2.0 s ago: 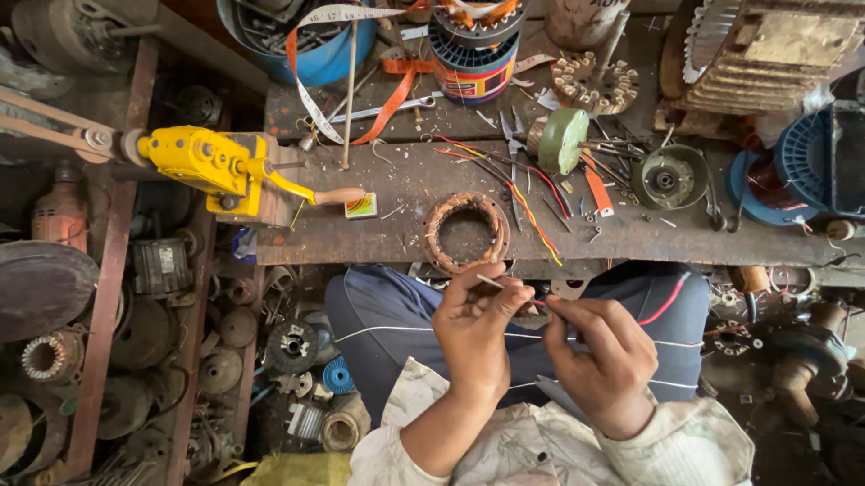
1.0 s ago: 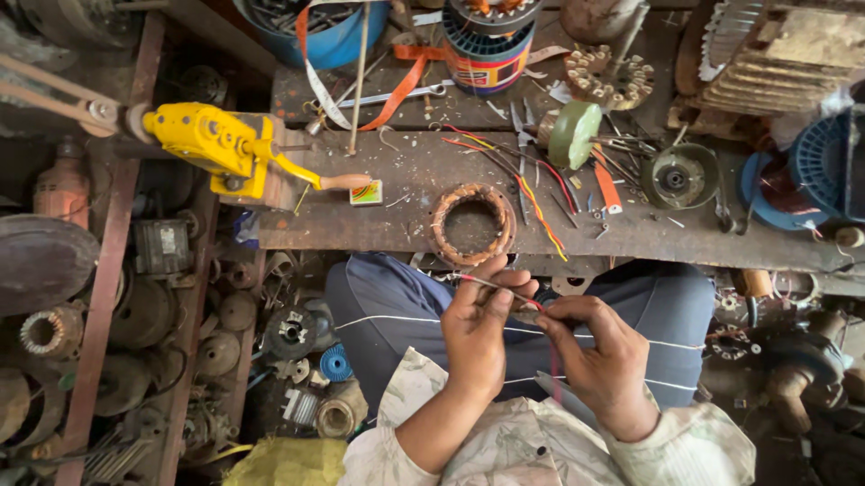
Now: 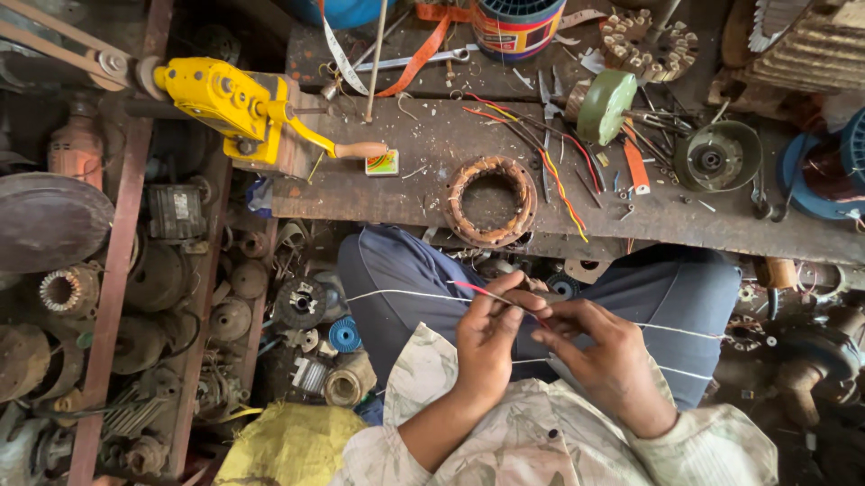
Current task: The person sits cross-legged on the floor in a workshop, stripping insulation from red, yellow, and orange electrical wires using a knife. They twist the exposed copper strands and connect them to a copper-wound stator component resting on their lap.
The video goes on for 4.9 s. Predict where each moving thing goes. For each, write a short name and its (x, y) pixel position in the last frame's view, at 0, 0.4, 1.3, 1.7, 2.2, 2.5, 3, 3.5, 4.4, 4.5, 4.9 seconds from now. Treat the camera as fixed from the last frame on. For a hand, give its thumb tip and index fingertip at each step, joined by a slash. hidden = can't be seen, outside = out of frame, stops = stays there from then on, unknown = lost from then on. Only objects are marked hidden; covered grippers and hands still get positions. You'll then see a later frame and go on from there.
red lead wire: (500, 298) (485, 299) (436, 242) (445, 253) (436, 267) (445, 273) (456, 276) (455, 270) (468, 271) stops
left hand: (517, 311)/(516, 277) (495, 313)/(499, 283) (433, 216)/(445, 216) (446, 245)/(453, 239) (434, 255)/(442, 246) (447, 270)/(453, 259) (463, 269)/(466, 262) (470, 262)/(471, 255) (484, 265)/(486, 259) stops
right hand: (542, 332)/(550, 314) (532, 337)/(534, 326) (533, 191)/(529, 191) (523, 164)/(524, 174) (539, 233)/(546, 227) (519, 247)/(524, 244) (517, 251)/(520, 248) (540, 263)/(545, 258) (503, 256)/(507, 244) stops

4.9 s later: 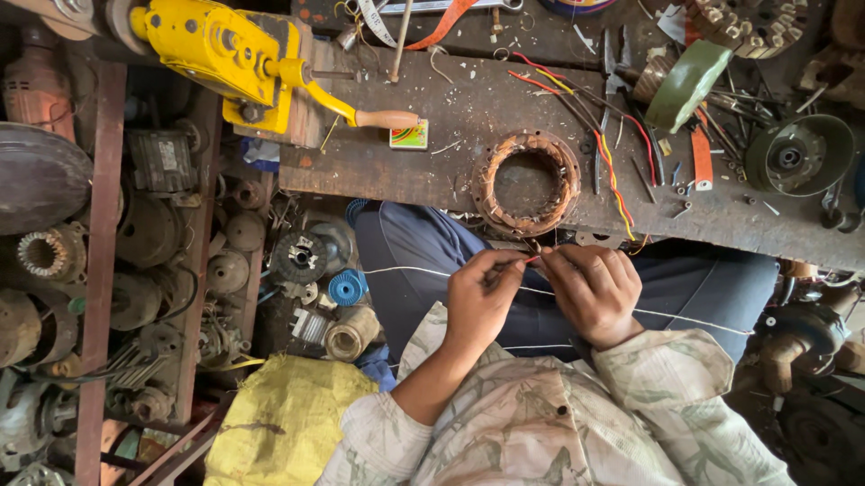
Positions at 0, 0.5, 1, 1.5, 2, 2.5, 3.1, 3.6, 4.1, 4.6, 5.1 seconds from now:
right hand: (540, 258)/(548, 246) (548, 261)/(549, 249) (538, 261)/(548, 251) (533, 263)/(540, 253) (556, 248)/(565, 242) (545, 257)/(547, 252) (553, 245)/(550, 252) (550, 251)/(553, 250) (549, 244)/(553, 245) (547, 251)/(548, 250) (548, 247)/(546, 249)

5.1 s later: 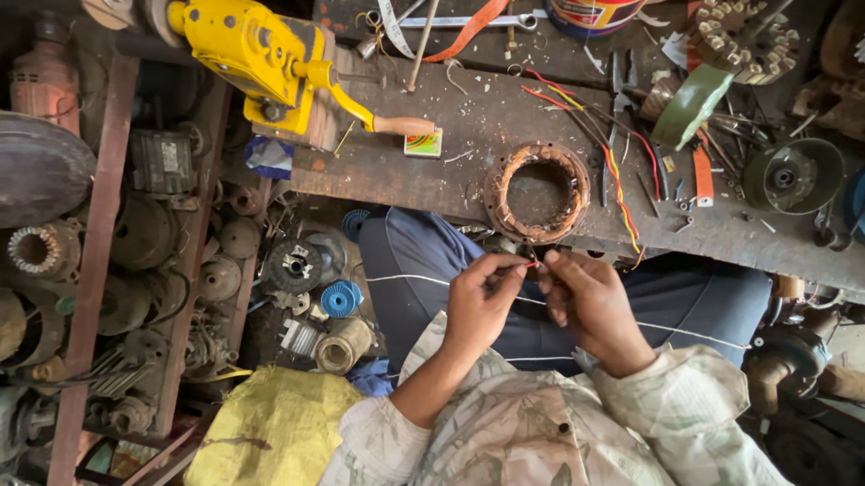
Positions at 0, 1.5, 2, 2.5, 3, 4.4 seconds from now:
right hand: (555, 260)/(552, 262) (535, 267)/(541, 267) (540, 268)/(544, 263) stops

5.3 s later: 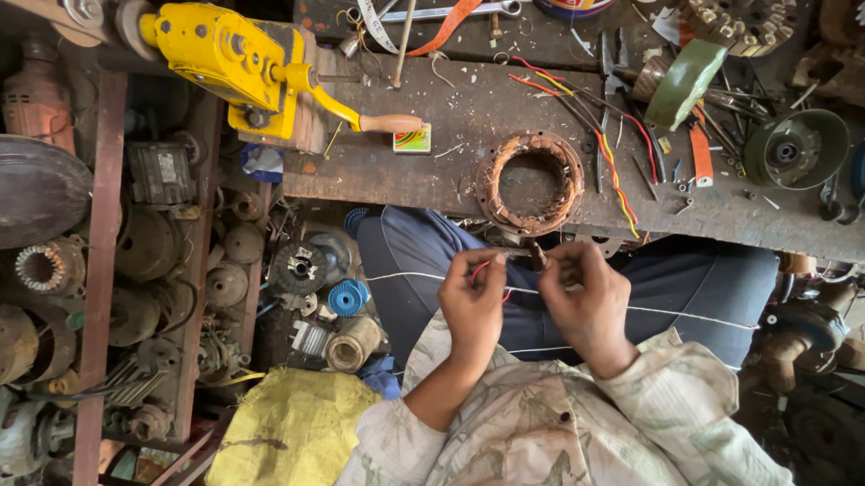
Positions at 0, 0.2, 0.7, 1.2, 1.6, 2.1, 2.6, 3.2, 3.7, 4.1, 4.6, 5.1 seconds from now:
red lead wire: (477, 271) (483, 276) (510, 264) (527, 258) stops
left hand: (501, 257)/(498, 257) (505, 264)/(502, 262) (529, 256)/(533, 247) (548, 251)/(552, 243) (546, 250)/(551, 242) stops
right hand: (548, 260)/(558, 254) (546, 275)/(558, 267) (565, 257)/(570, 246) (577, 266)/(585, 258) (568, 250)/(573, 235) (561, 252)/(570, 243) (573, 248)/(584, 232) (575, 247)/(581, 233) (585, 241)/(587, 230) (575, 239)/(567, 247) stops

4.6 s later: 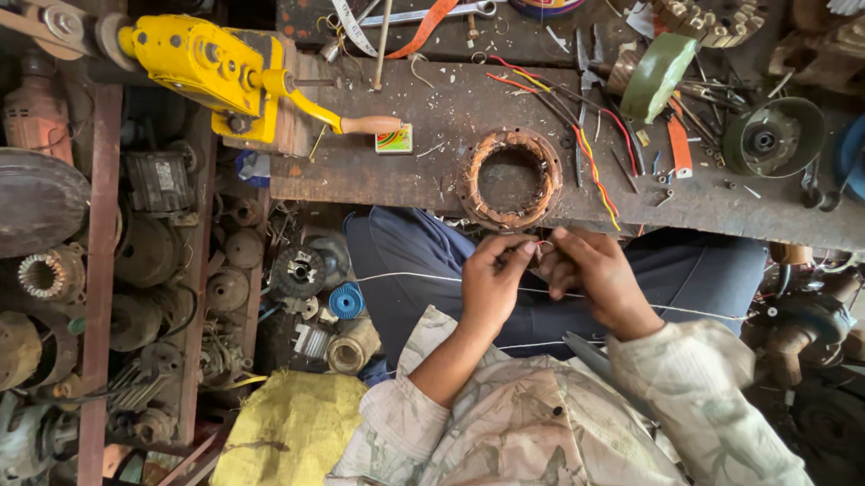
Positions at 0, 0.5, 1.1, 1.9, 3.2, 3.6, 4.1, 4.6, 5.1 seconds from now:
red lead wire: (512, 252) (513, 253) (511, 253) (512, 253) (511, 255) (541, 300) (595, 343) (613, 328) (612, 320)
left hand: (532, 246)/(532, 238) (532, 246)/(531, 237) (533, 246)/(533, 237) (534, 246)/(534, 237) (516, 262)/(511, 241) (523, 291)/(526, 270) (555, 291)/(554, 272) (552, 263)/(547, 243) (543, 252)/(540, 233)
right hand: (558, 234)/(555, 245) (561, 237)/(550, 245) (565, 240)/(569, 228) (555, 244)/(557, 246) (555, 260)/(552, 270) (523, 336)/(529, 302) (569, 360)/(574, 343) (581, 365)/(585, 352) (590, 355)/(592, 343)

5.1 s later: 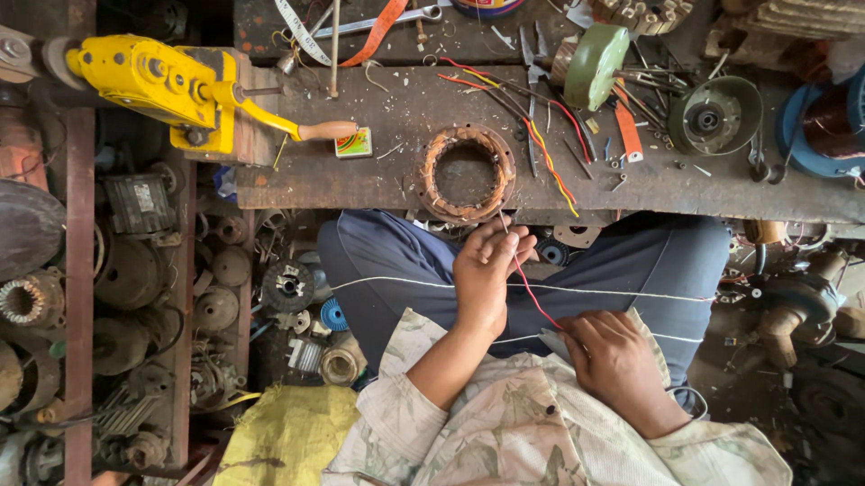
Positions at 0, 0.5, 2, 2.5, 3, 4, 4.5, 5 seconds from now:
red lead wire: (535, 93) (535, 93) (495, 279) (485, 257) (542, 312) (561, 332) (585, 359) (597, 387)
large steel scissors: (604, 369) (604, 369) (604, 369) (642, 390) (635, 390) (636, 374) (662, 396) (777, 374)
left hand: (511, 239)/(508, 222) (487, 246)/(474, 223) (481, 226)/(492, 226) (507, 250)/(520, 241) (564, 306)/(569, 293) (567, 332)/(586, 332) (597, 333)/(607, 341) (597, 335)/(618, 343)
right hand: (564, 336)/(565, 324) (584, 215)/(588, 205) (644, 384)/(650, 366) (672, 431)/(673, 372) (598, 446)/(623, 348) (606, 388)/(619, 330) (617, 447)/(597, 367) (717, 409)/(662, 339)

